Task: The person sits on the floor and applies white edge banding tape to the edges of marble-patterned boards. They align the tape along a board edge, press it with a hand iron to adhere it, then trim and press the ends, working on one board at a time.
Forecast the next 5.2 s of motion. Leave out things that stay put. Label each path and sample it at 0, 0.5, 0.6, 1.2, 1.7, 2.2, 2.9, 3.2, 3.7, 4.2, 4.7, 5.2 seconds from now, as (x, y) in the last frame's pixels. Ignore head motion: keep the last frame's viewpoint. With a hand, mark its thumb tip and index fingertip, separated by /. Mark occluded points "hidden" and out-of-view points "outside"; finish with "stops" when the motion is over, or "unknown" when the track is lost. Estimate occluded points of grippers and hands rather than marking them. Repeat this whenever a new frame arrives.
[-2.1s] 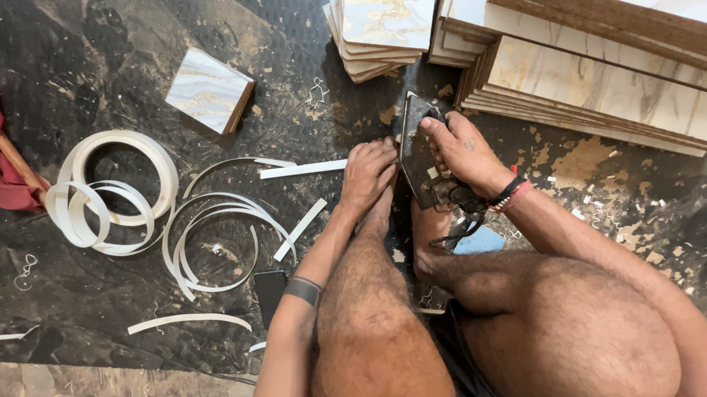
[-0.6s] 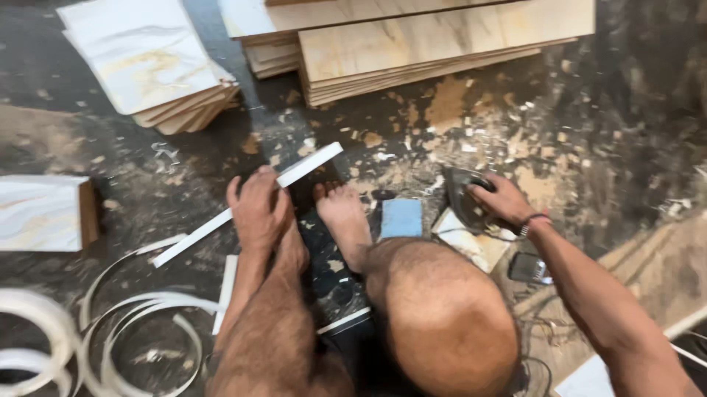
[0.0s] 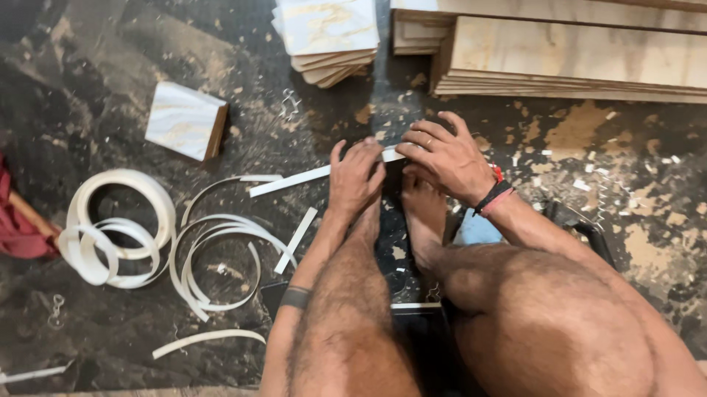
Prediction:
small square marble-patterned board: (391, 158) (398, 153) (399, 153) (403, 150) (392, 165) (406, 150) (404, 156) (399, 156) (398, 159) (403, 161) (412, 153) (411, 151)
left hand: (381, 165)/(380, 149) (387, 164)/(385, 146) (386, 164)/(385, 145) (393, 165)/(391, 154) (391, 173)/(388, 159) (390, 168)/(389, 153) (388, 169)/(388, 153) (389, 165)/(382, 158) (397, 176)/(392, 153) (392, 169)/(389, 155) stops
right hand: (409, 167)/(402, 146) (422, 160)/(414, 148) (424, 159)/(414, 149) (420, 156)/(413, 147) (387, 136)/(404, 137) (418, 104)/(415, 131) (405, 118)/(421, 132) (404, 119)/(416, 129) (395, 122)/(412, 127) (374, 133)/(388, 118) (447, 86)/(432, 113) (460, 142)/(454, 146)

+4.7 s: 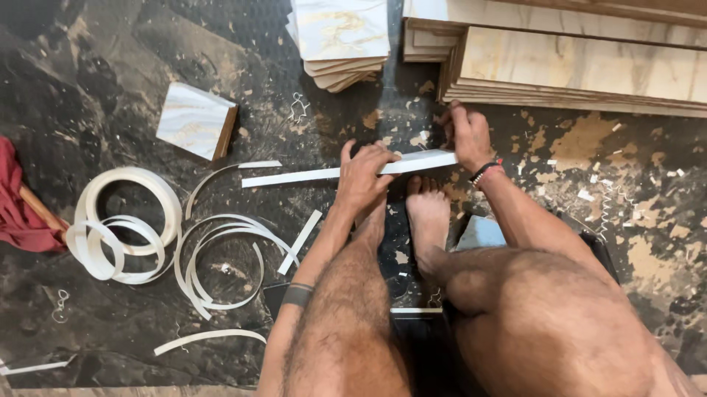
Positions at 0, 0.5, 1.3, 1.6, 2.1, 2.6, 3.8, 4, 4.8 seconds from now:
black hand iron: (592, 245) (592, 245) (592, 245) (592, 245) (592, 245) (592, 245) (592, 245) (570, 243) (479, 150)
small square marble-patterned board: (418, 159) (417, 157) (416, 157) (403, 163) (409, 161) (411, 154) (403, 154) (405, 153) (414, 155)
long white edge banding strip: (337, 173) (336, 172) (339, 173) (337, 174) (337, 172) (347, 162) (340, 158) (338, 158) (345, 158)
left hand: (394, 174)/(395, 158) (392, 173)/(392, 158) (397, 175)/(396, 157) (391, 179)/(391, 158) (393, 176)/(395, 160) (417, 160)/(417, 141) (402, 162)/(401, 146) (402, 162)/(400, 146) (409, 161)/(406, 148)
right hand: (454, 94)/(438, 120) (466, 149)/(459, 153) (481, 149)/(474, 148) (406, 143)/(419, 143) (424, 132)/(426, 138) (441, 159)/(439, 141) (539, 214)/(554, 199) (435, 194)/(437, 177) (525, 127)/(522, 150)

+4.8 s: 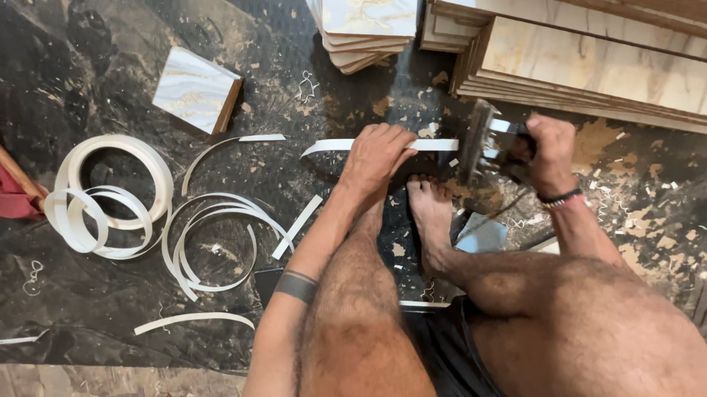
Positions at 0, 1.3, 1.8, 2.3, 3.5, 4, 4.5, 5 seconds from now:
black hand iron: (492, 146) (480, 137) (462, 142) (437, 151) (384, 158) (381, 158) (382, 157) (401, 148)
small square marble-patterned board: (420, 147) (432, 144) (425, 144) (411, 144) (395, 143) (390, 151) (396, 148) (401, 145)
long white edge banding strip: (349, 144) (349, 145) (348, 146) (337, 148) (321, 152) (312, 176) (272, 173) (272, 173)
left hand: (415, 152)/(413, 138) (425, 151)/(424, 137) (423, 150)/(419, 136) (414, 151)/(410, 134) (394, 138)/(388, 136) (381, 154)/(382, 150) (401, 150)/(402, 122) (396, 151)/(402, 134)
right hand: (532, 128)/(527, 150) (540, 100)/(543, 124) (481, 108)/(503, 119) (441, 120)/(485, 129) (415, 105)/(437, 125) (414, 105)/(435, 124) (413, 109)/(433, 132) (428, 114)/(447, 140)

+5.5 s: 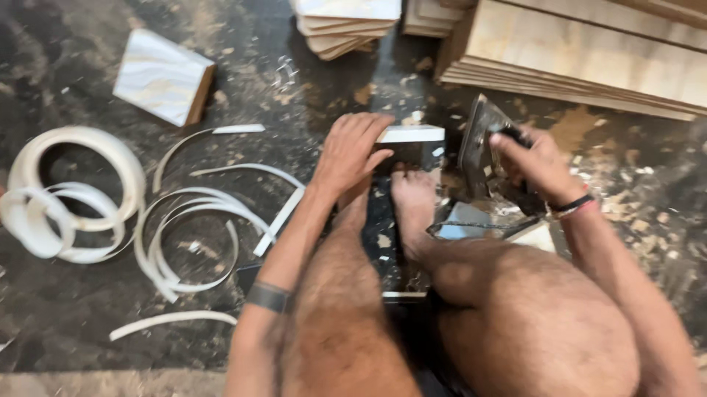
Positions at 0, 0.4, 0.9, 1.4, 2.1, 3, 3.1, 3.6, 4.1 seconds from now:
black hand iron: (492, 154) (564, 229) (572, 233) stops
small square marble-patterned board: (403, 136) (403, 135) (405, 136) (399, 134) (406, 133) (399, 135) (397, 136) (405, 128) (408, 151)
left hand: (388, 153)/(388, 120) (374, 146)/(372, 130) (380, 147)/(377, 130) (384, 147)/(380, 131) (394, 152)/(392, 118) (376, 143)/(381, 127) (380, 142)/(384, 128) (383, 136)/(383, 122) (386, 158)/(394, 145)
right hand: (494, 140)/(500, 150) (535, 217)/(536, 230) (518, 150)/(517, 147) (420, 76)/(402, 105) (462, 108)/(452, 98) (417, 144)/(427, 106) (405, 154)/(420, 99) (380, 158)/(380, 87) (438, 145)/(441, 132)

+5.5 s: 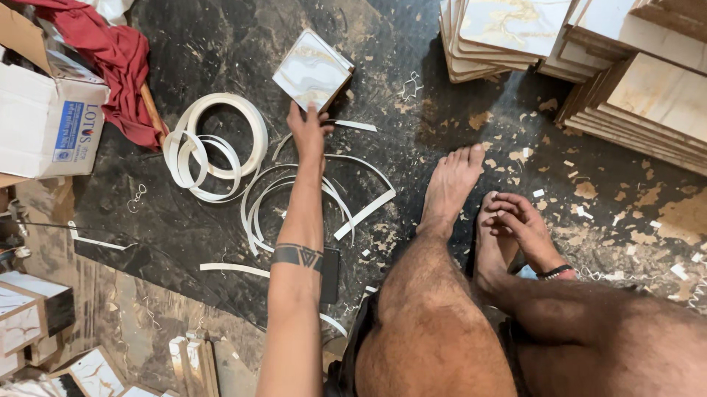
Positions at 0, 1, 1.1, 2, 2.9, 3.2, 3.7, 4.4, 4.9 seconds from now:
short curved white edge banding strip: (327, 122) (382, 144) (400, 139) (477, 165) (509, 167) (501, 160) stops
small square marble-patterned board: (513, 22) (513, 22) (513, 22) (513, 22) (536, 163) (527, 162) (522, 160) (519, 157) (513, 158)
left hand: (311, 95)/(295, 87) (359, 149)/(355, 142) (385, 160)/(383, 146) (444, 179)/(448, 164) (487, 177)/(499, 157) (489, 173)/(499, 157) (489, 179)/(498, 155) (480, 178)/(489, 150) (467, 167)/(476, 148)
right hand: (501, 210)/(496, 195) (492, 211)/(487, 194) (484, 210)/(478, 193) (493, 111)/(519, 70) (552, 180)/(558, 168) (532, 181)/(552, 157) (533, 180)/(539, 166) (540, 178)/(544, 163) (550, 176)/(553, 162)

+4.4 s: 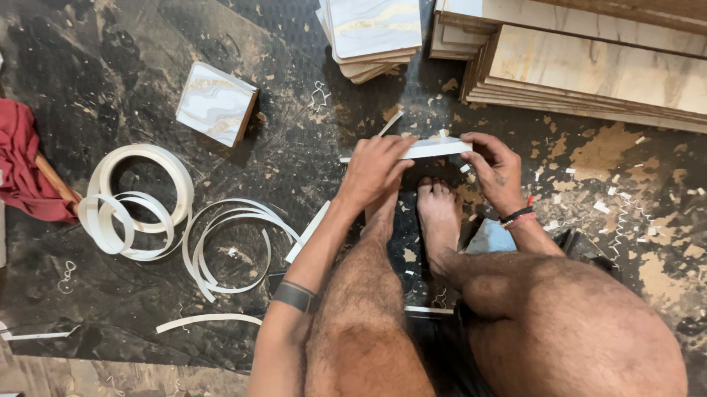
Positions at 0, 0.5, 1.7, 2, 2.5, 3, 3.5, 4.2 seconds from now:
short curved white edge banding strip: (412, 151) (426, 147) (453, 140) (453, 144) (421, 153) (425, 147) (417, 145) (417, 147)
small square marble-patterned board: (434, 141) (435, 141) (458, 138) (457, 138) (436, 143) stops
left hand: (413, 166)/(414, 138) (398, 158)/(402, 138) (418, 147)/(422, 129) (409, 142)/(407, 127) (368, 159)/(364, 118) (414, 157)/(422, 144) (416, 155)/(417, 140) (420, 155)/(419, 139)
right hand: (466, 152)/(466, 138) (475, 148)/(474, 135) (517, 147)/(519, 134) (515, 149)/(518, 135) (480, 153)/(480, 139) (461, 156)/(463, 142) stops

